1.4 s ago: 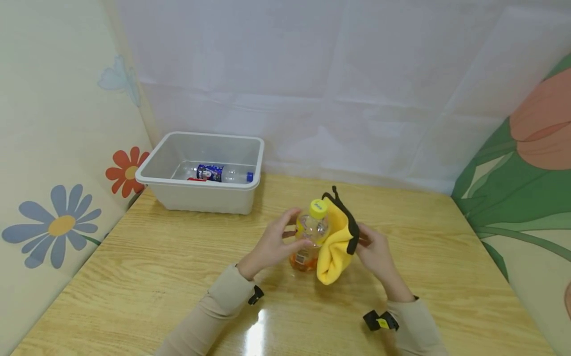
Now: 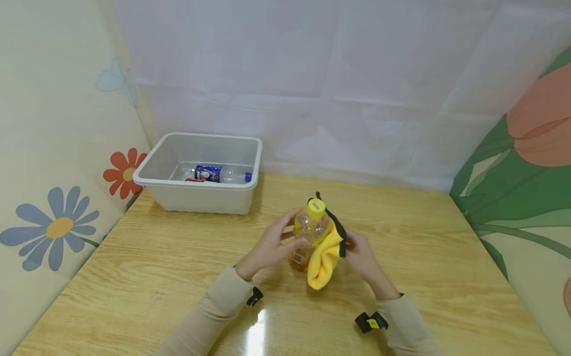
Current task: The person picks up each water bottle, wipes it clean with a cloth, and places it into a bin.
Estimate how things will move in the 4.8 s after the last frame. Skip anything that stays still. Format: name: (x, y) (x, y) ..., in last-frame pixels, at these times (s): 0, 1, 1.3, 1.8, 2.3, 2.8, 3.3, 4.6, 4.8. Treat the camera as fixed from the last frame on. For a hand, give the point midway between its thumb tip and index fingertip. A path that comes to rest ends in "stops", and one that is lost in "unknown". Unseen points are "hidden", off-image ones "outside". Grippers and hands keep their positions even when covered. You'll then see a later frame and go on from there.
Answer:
yellow cloth with black trim: (327, 249) (321, 259) (328, 249) (339, 232) (333, 227) (329, 232) (328, 234) (318, 258) (321, 257)
right hand: (339, 241) (335, 245) (345, 242) (356, 230) (347, 225) (338, 226) (332, 237) (325, 254) (327, 253)

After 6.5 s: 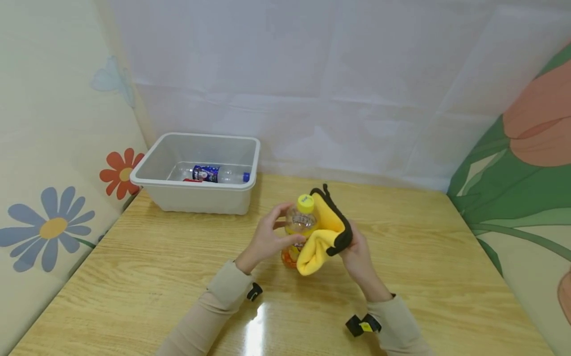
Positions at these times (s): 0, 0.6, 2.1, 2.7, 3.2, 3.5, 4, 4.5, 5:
yellow cloth with black trim: (325, 233) (320, 244) (338, 231) (338, 225) (332, 226) (330, 228) (327, 235) (321, 252) (321, 252)
right hand: (338, 235) (331, 244) (352, 231) (352, 226) (342, 225) (339, 226) (333, 229) (329, 238) (329, 237)

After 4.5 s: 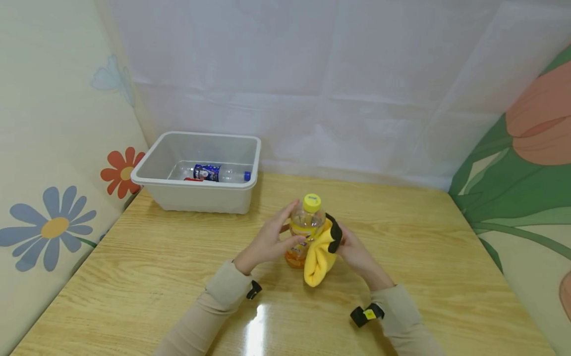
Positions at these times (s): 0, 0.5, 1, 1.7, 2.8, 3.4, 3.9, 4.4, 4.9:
yellow cloth with black trim: (322, 251) (322, 252) (330, 245) (340, 229) (340, 216) (335, 228) (331, 237) (326, 250) (338, 247)
right hand: (331, 237) (330, 236) (341, 236) (351, 226) (351, 214) unknown

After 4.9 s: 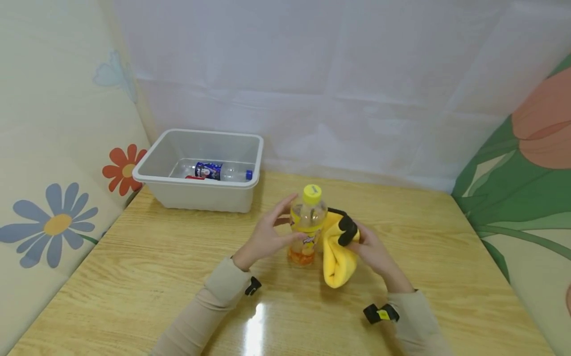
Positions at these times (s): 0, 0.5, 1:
plastic bottle with yellow cap: (307, 225) (305, 194) (302, 166)
left hand: (305, 216) (303, 184) (301, 157)
right hand: (346, 232) (352, 243) (349, 247)

